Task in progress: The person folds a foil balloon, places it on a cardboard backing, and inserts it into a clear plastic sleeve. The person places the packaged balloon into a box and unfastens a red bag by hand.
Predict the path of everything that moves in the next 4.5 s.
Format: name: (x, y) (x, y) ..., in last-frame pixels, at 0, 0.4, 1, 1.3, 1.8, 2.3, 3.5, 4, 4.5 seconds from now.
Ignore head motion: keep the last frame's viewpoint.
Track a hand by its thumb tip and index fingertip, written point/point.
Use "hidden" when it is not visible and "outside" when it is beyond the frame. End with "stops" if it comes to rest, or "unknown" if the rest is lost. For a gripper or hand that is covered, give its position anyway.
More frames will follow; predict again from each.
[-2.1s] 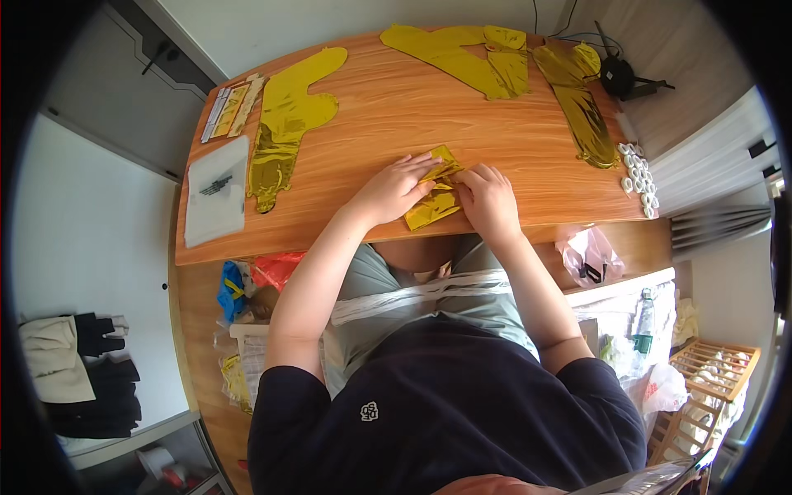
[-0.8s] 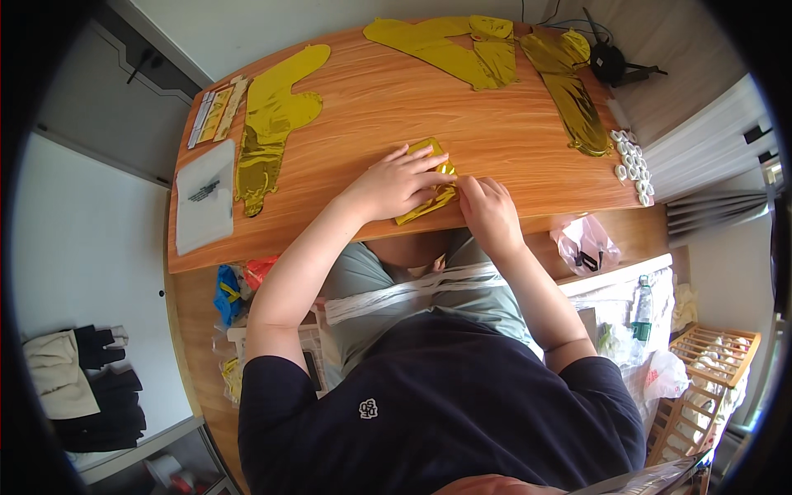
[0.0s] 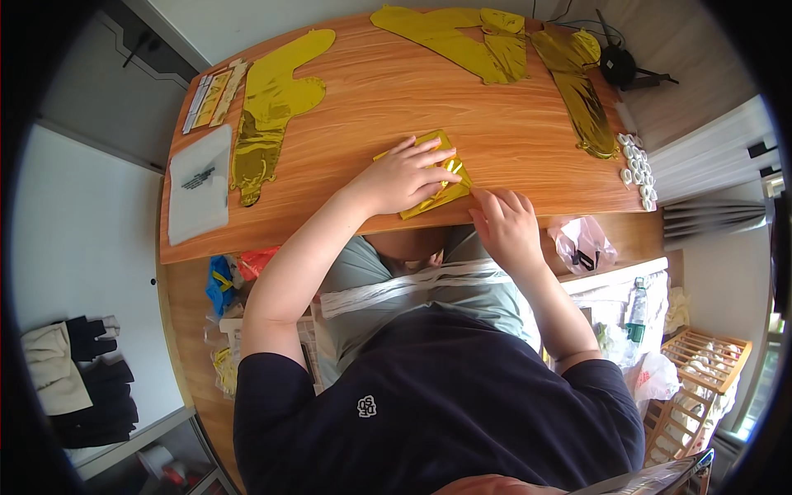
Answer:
left hand: (437, 190)/(457, 178) (437, 189)/(456, 179) (437, 191)/(454, 177) (433, 201)/(451, 143) (377, 167)/(366, 164) (402, 175)/(395, 163) (402, 192)/(404, 179) (388, 206)/(381, 209) (391, 210)/(389, 205)
right hand: (475, 211)/(479, 193) (479, 211)/(477, 188) (474, 205)/(470, 188) (445, 170)/(440, 153) (422, 181)/(415, 155) (422, 198)/(416, 149) (422, 187)/(409, 150) (423, 187)/(409, 154) unknown

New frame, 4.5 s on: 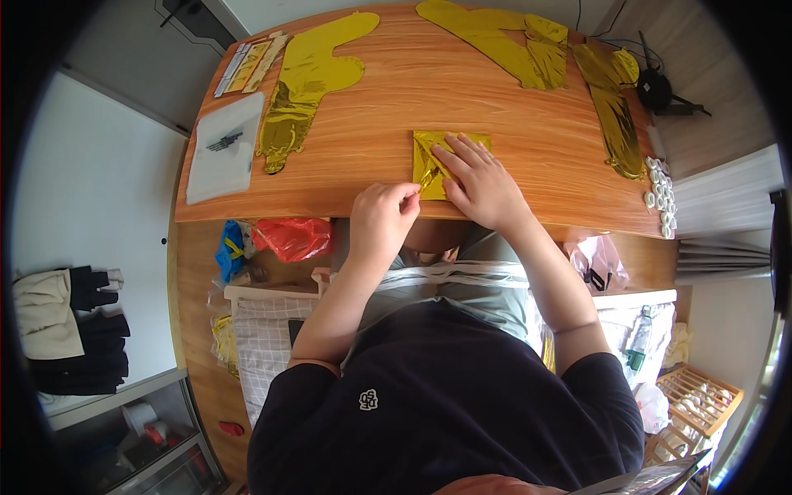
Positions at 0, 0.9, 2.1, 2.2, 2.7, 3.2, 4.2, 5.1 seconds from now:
left hand: (415, 197)/(413, 192) (418, 190)/(418, 179) (415, 221)/(416, 203) (414, 223)/(416, 205) (403, 203)/(411, 186) (411, 219)/(418, 192) (353, 98)/(367, 92) (271, 71)/(270, 67)

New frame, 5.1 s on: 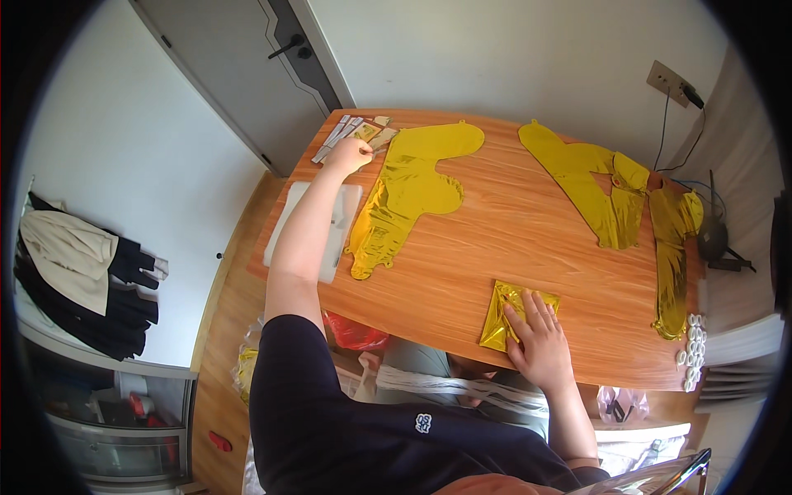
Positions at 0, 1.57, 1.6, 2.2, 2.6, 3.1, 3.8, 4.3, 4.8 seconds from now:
cardboard backing card: (359, 139) (420, 291) (420, 291) (427, 297) (426, 293) (438, 310) stops
left hand: (371, 156)/(370, 151) (392, 263)/(399, 252) (393, 263)/(401, 252) (395, 258)/(403, 249) (386, 251)/(398, 244) (382, 266)/(383, 256) (356, 317)/(351, 313) (387, 324)/(379, 326) (667, 368)/(677, 357)
right hand: (512, 340)/(510, 306) (515, 330)/(512, 298) (515, 330)/(512, 298) (515, 330)/(512, 298) (516, 328)/(513, 298) (520, 328)/(516, 297) (518, 327)/(515, 296) (489, 333)/(495, 293) (481, 314)/(485, 281)

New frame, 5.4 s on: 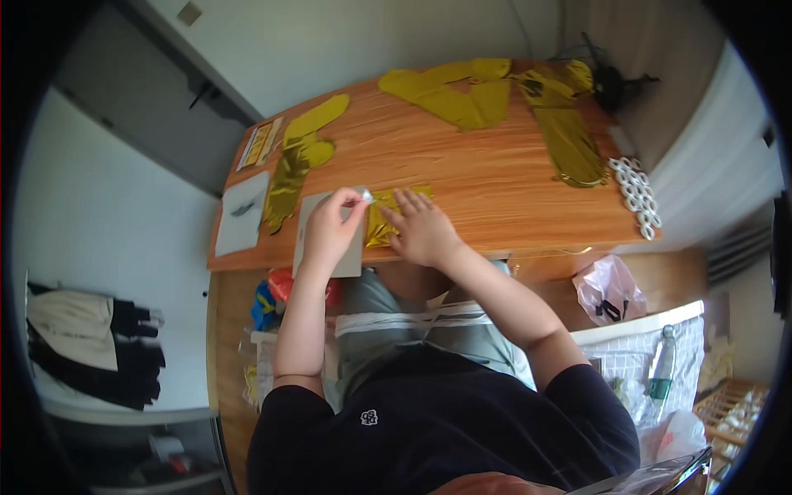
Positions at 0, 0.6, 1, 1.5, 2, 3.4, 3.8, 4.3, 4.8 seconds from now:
folded gold foil balloon: (396, 217) (398, 228) (355, 222) (354, 228) (358, 236) (380, 221) stops
cardboard backing card: (329, 234) (336, 238) (349, 234) (348, 234) (370, 222) stops
small white ribbon roll: (366, 197) (341, 237) hidden hidden hidden hidden hidden hidden hidden
left hand: (373, 206)/(367, 204) (319, 250)/(310, 243) (336, 254)/(328, 244) (334, 247)/(325, 232) (360, 257)/(351, 219) (373, 253)/(379, 209) (365, 251)/(373, 208) (393, 245)/(405, 212) (390, 255)/(407, 220)
right hand: (390, 239)/(387, 206) (421, 248)/(399, 213) (366, 216)/(367, 224) (374, 223)/(381, 193) (373, 233)/(367, 207) (407, 247)/(399, 192) (406, 251)/(396, 192) (405, 250)/(400, 185) (409, 252)/(401, 182)

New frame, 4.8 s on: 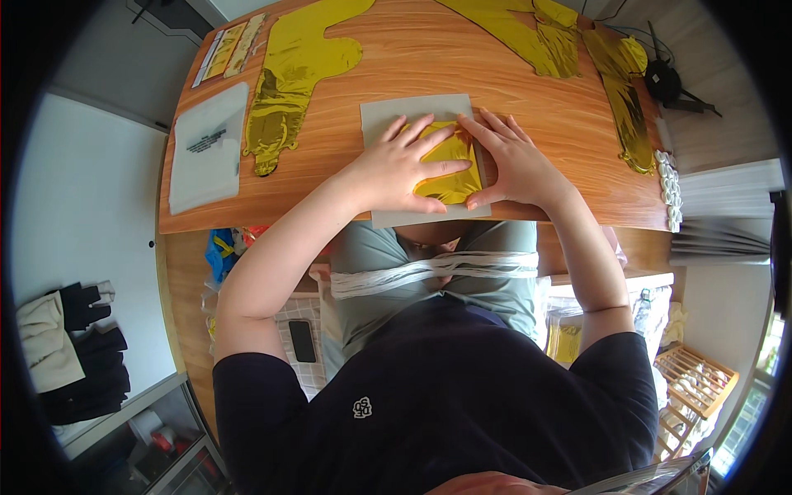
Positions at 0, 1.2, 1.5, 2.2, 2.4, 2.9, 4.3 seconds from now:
left hand: (439, 207)/(466, 166) (444, 212)/(464, 177) (443, 209)/(462, 165) (440, 181)/(461, 152) (437, 178)/(459, 150) (439, 181)/(461, 150) (444, 188)/(463, 153)
right hand: (469, 208)/(464, 117) (474, 220)/(464, 141) (474, 221)/(465, 139) (456, 237)/(456, 213) (448, 239)/(448, 209) (440, 239)/(441, 207) (410, 247)/(439, 205)

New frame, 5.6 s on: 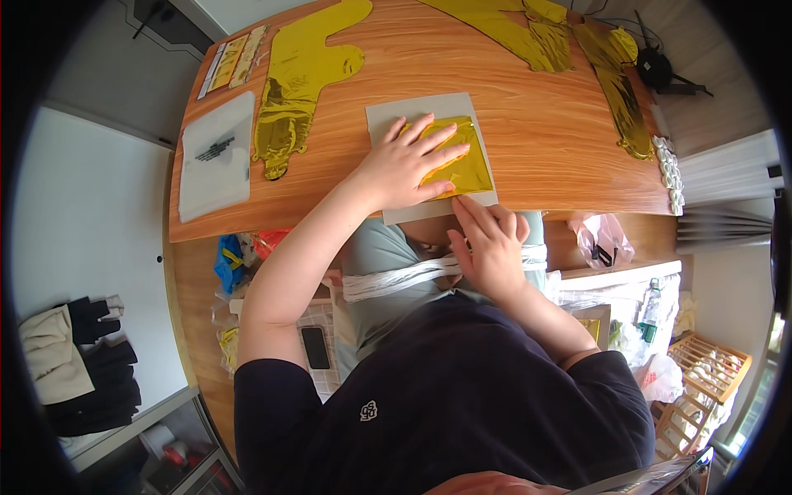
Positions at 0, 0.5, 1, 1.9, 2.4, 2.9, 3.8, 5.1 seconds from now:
folded gold foil balloon: (448, 158) (445, 159) (444, 159) (440, 154) (442, 152) (437, 157) (434, 155) (429, 157)
left hand: (450, 187)/(466, 146) (449, 194)/(465, 147) (444, 197)/(466, 148) (441, 194)/(451, 145) (442, 192)/(422, 124) (418, 208)/(403, 127) (410, 207)/(403, 124) (260, 483)/outside
right hand: (457, 234)/(459, 202) (478, 217)/(474, 190) (471, 217)/(462, 194) (414, 153)/(426, 115) (410, 156)/(427, 112) (406, 183)/(420, 124) (405, 187)/(417, 122) (398, 192)/(416, 124)

